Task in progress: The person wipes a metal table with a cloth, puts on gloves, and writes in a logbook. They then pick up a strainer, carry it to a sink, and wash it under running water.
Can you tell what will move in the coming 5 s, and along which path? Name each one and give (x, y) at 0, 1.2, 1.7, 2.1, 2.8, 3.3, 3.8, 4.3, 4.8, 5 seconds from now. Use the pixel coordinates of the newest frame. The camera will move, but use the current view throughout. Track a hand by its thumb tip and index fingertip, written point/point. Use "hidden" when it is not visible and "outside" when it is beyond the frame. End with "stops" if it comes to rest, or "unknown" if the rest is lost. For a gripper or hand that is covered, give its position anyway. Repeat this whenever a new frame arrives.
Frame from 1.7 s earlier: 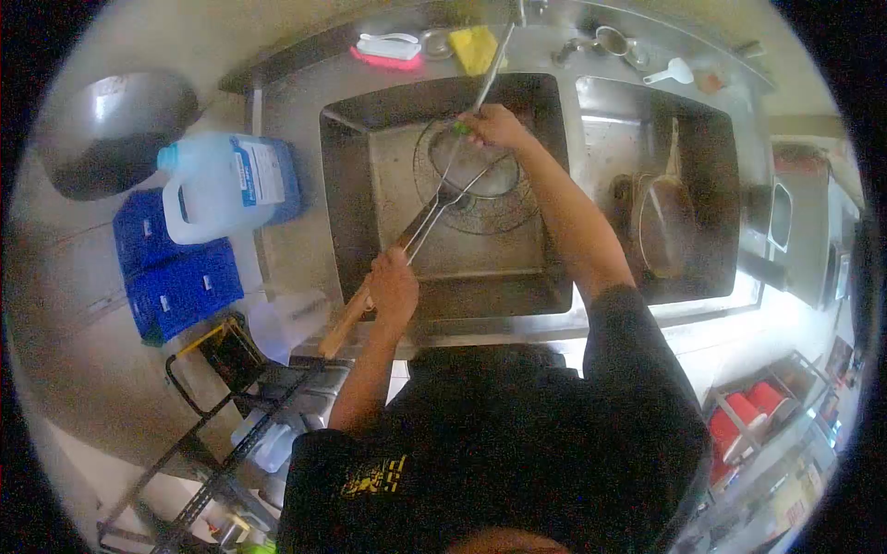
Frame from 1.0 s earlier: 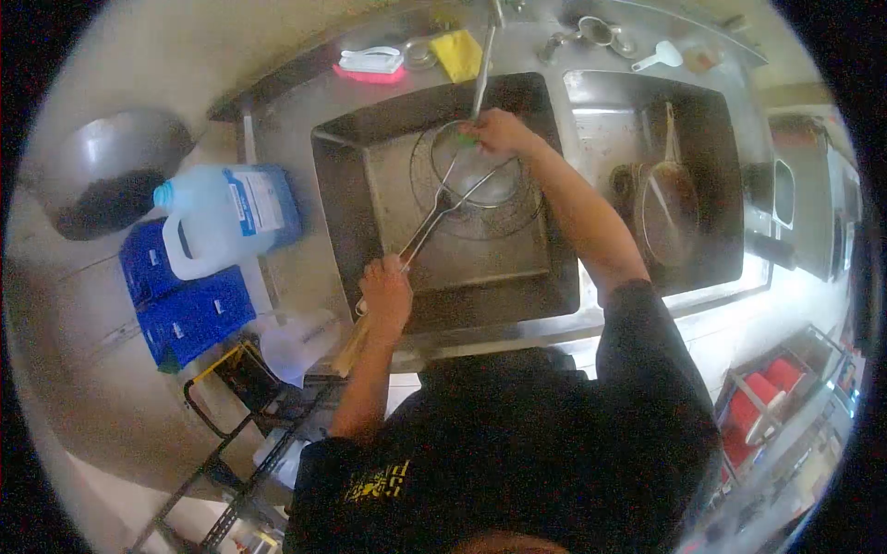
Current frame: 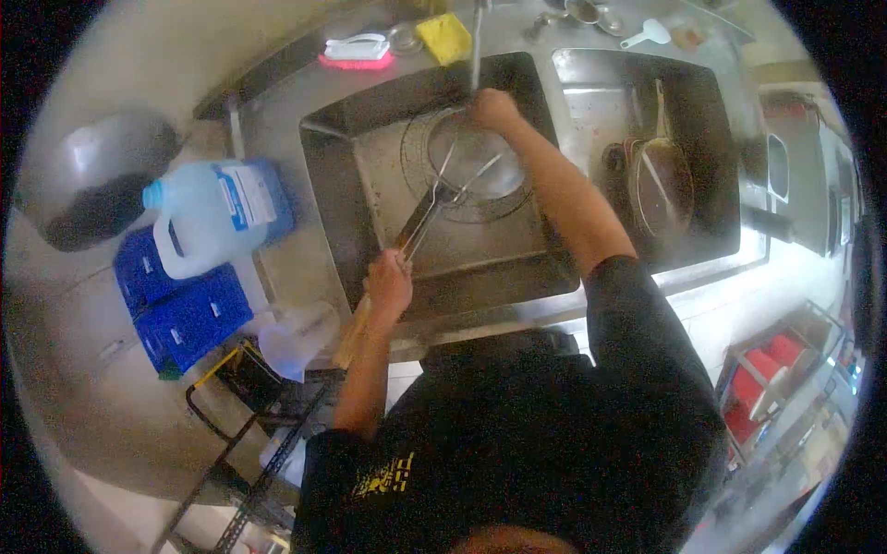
metal mesh strainer with long handle: (470, 162) (326, 70) (303, 91) (208, 150) (301, 240) (243, 177) (214, 179) (196, 198) (185, 232) (180, 240)
grey scouring pad: hidden hidden hidden hidden hidden (739, 124) (460, 217) (442, 226) (421, 241) (434, 255)
left hand: (411, 264)/(398, 253) (420, 117)/(429, 111) (405, 111)/(416, 107) (379, 127)/(396, 124) (471, 219)/(487, 221) (433, 169)/(455, 184) (365, 182)/(404, 196) (338, 203)/(381, 220) (314, 232)/(362, 244) (315, 236)/(363, 245)
right hand: (464, 108)/(479, 106) (445, 109)/(450, 116) (460, 116)/(469, 121) (477, 148)/(466, 164) (758, 164)/(757, 157) (738, 147)/(733, 130) (484, 229)/(483, 220) (462, 251)/(466, 244) (455, 276)/(459, 273) (450, 274)/(457, 273)

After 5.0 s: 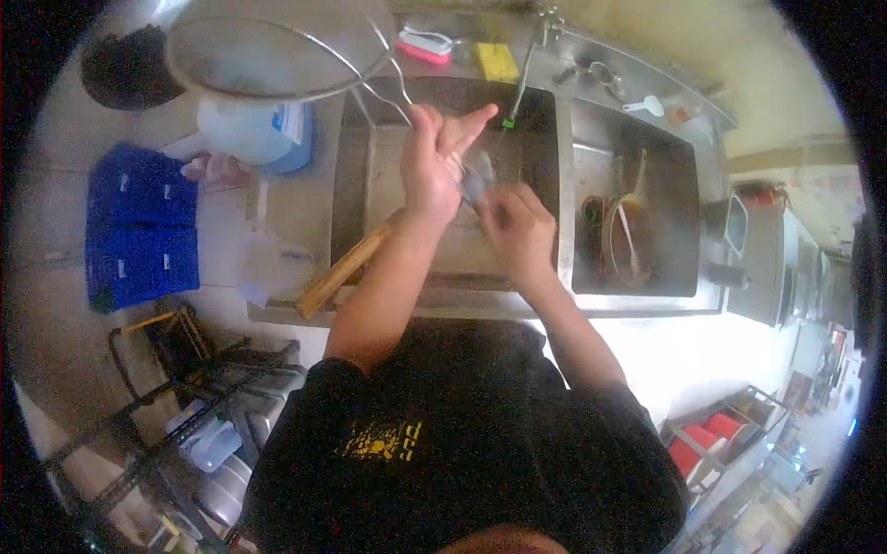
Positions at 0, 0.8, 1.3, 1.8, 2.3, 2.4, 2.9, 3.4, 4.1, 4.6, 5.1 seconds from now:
metal mesh strainer with long handle: (291, 47) (277, 56) (268, 52) (274, 45) (317, 37) (298, 32) outside (293, 17) (287, 34) (272, 32) (280, 26)
grey scouring pad: (478, 177) (485, 188) (474, 210) (476, 211) (473, 185) (491, 224) (504, 224) (492, 221) (487, 188) (485, 197) (490, 200)
left hand: (411, 102)/(438, 132) (394, 93)/(422, 125) (374, 85)/(401, 116) (383, 80)/(409, 114) (391, 83)/(419, 118) (387, 81)/(413, 119) (391, 60)/(431, 106) (387, 82)/(415, 124) (390, 87)/(423, 134) (399, 83)/(428, 133) (406, 80)/(432, 127)
right hand: (486, 199)/(494, 197) (488, 203)/(497, 197) (482, 224)/(485, 216) (492, 233)/(491, 219) (492, 224)/(494, 215) (513, 237)/(518, 232) (495, 251)/(502, 235) (502, 256)/(513, 227) (506, 223)/(509, 214) (503, 233)/(510, 226) (506, 229)/(512, 221)

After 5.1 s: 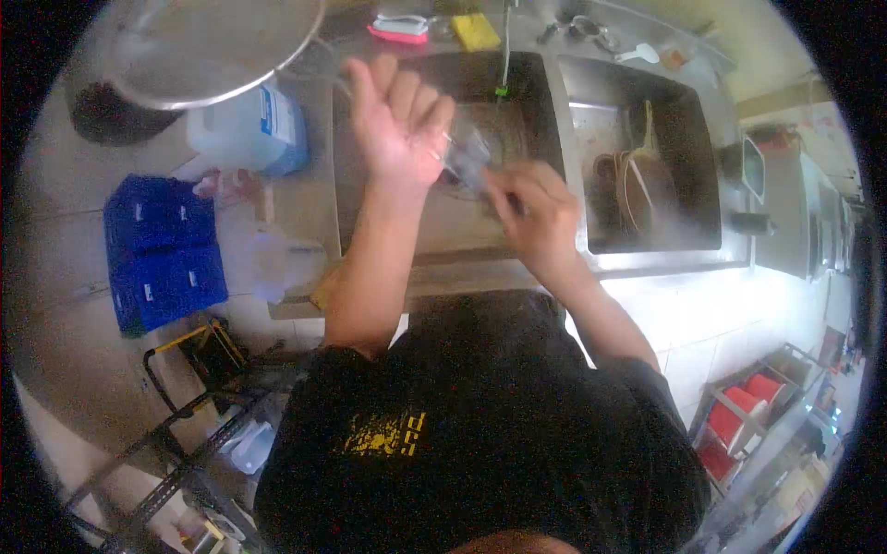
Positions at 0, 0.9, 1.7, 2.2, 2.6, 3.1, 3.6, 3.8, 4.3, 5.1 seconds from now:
metal mesh strainer with long handle: (224, 44) (211, 54) (209, 48) (206, 26) (233, 27) (254, 6) outside outside (216, 27) outside
grey scouring pad: (468, 161) (470, 154) (472, 127) (485, 168) (453, 164) (460, 187) (519, 177) (488, 173) (483, 173) (522, 189)
left hand: (351, 60)/(386, 97) (353, 74)/(386, 111) (349, 59)/(381, 97) (336, 56)/(362, 98) (336, 56)/(359, 96) (355, 51)/(372, 93) (355, 47)/(385, 96) (331, 47)/(376, 94) (339, 69)/(391, 111) (301, 57)/(339, 109)
right hand: (490, 187)/(494, 177) (485, 179)/(493, 176) (487, 163)/(495, 161) (491, 188)/(494, 176) (492, 202)/(483, 185) (503, 213)/(488, 195) (532, 179)/(520, 166) (486, 185)/(483, 167) (473, 206)/(496, 168) (496, 235)/(524, 186)

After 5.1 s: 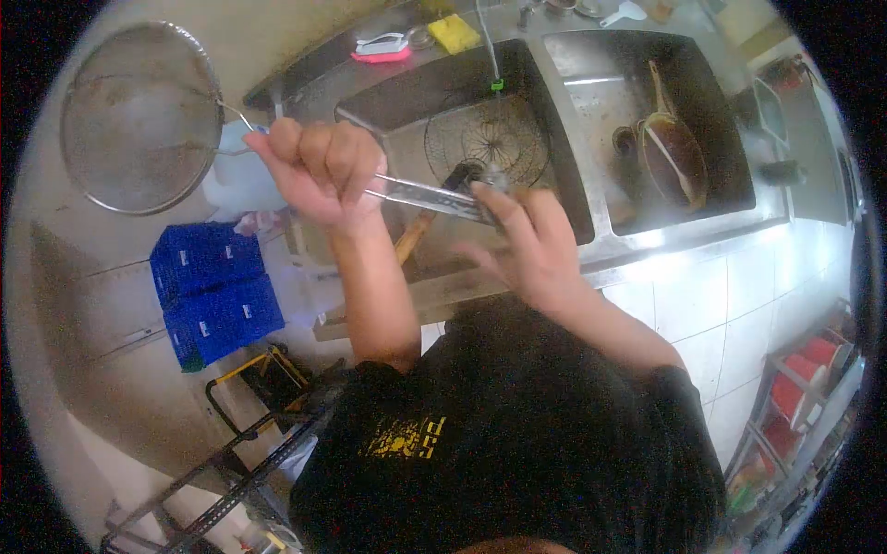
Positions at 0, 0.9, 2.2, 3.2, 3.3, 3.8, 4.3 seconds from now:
metal mesh strainer with long handle: (150, 119) (163, 174) (633, 57) (549, 72) (546, 77) (497, 107) (537, 144)
grey scouring pad: (492, 191) (471, 170) (543, 255) (695, 17) hidden hidden hidden
yellow sponge: (452, 33) (452, 33) (452, 33) (452, 33) (452, 33) (444, 30) (772, 79)
left hand: (246, 135)/(289, 168) (274, 151)/(338, 166) (522, 265)/(469, 156) (356, 121)/(426, 140) (355, 142)/(422, 171) (328, 433)/(379, 344) (293, 231)/(322, 209)
right hand: (479, 241)/(488, 189) (472, 177)/(480, 145) (511, 210)/(485, 222) (684, 19)/(684, 20) (621, 19)/(621, 22) (456, 44)/(450, 41) (777, 90)/(777, 85)

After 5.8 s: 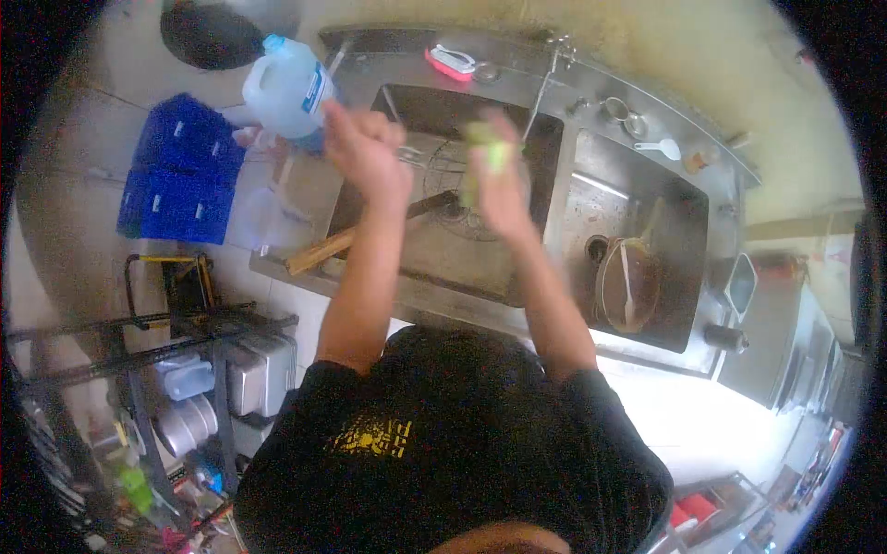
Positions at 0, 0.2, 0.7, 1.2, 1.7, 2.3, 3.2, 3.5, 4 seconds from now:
metal mesh strainer with long handle: (464, 169) (426, 170) (418, 189) (446, 215) (424, 201) (438, 200) (423, 167) (436, 167) (418, 159)
yellow sponge: (486, 150) (463, 157) (455, 153) (424, 142) (420, 177) (470, 154) (443, 214) (407, 192) (429, 214)
left hand: (321, 104)/(355, 138) (309, 99)/(341, 129) (381, 75)/(393, 100) (356, 73)/(378, 92) (278, 87)/(312, 106) (318, 112)/(347, 134) (276, 102)/(304, 118) (285, 96)/(313, 114) (271, 93)/(299, 108)
right hand: (479, 155)/(485, 132) (447, 154)/(457, 152) (457, 145)/(453, 147) (428, 139)/(433, 115) (415, 181)/(429, 149) (469, 167)/(477, 143) (452, 220)/(441, 204) (430, 219)/(418, 202) (439, 238)/(430, 227)

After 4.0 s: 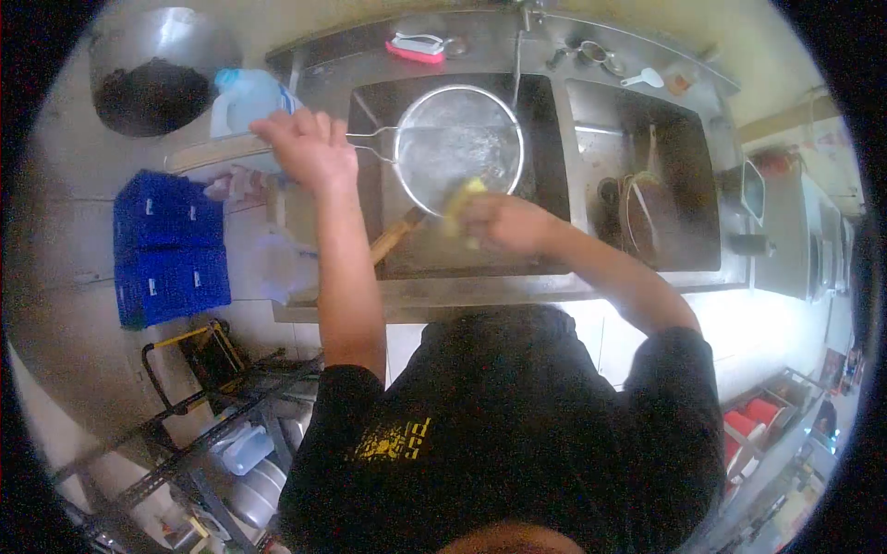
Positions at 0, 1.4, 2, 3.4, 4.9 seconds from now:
metal mesh strainer with long handle: (450, 150) (454, 164) (466, 188) (472, 159) (490, 155)
yellow sponge: (464, 205) (506, 147) (484, 152) (559, 166) (466, 153)
left hand: (253, 121)/(293, 129) (296, 163)/(338, 169) (298, 152)/(337, 166) (289, 126)/(313, 152) (324, 145)/(342, 174)
right hand: (484, 227)/(470, 219) (512, 159)/(511, 149) (496, 185)/(485, 172) (573, 154)/(560, 148) (478, 175)/(483, 156)

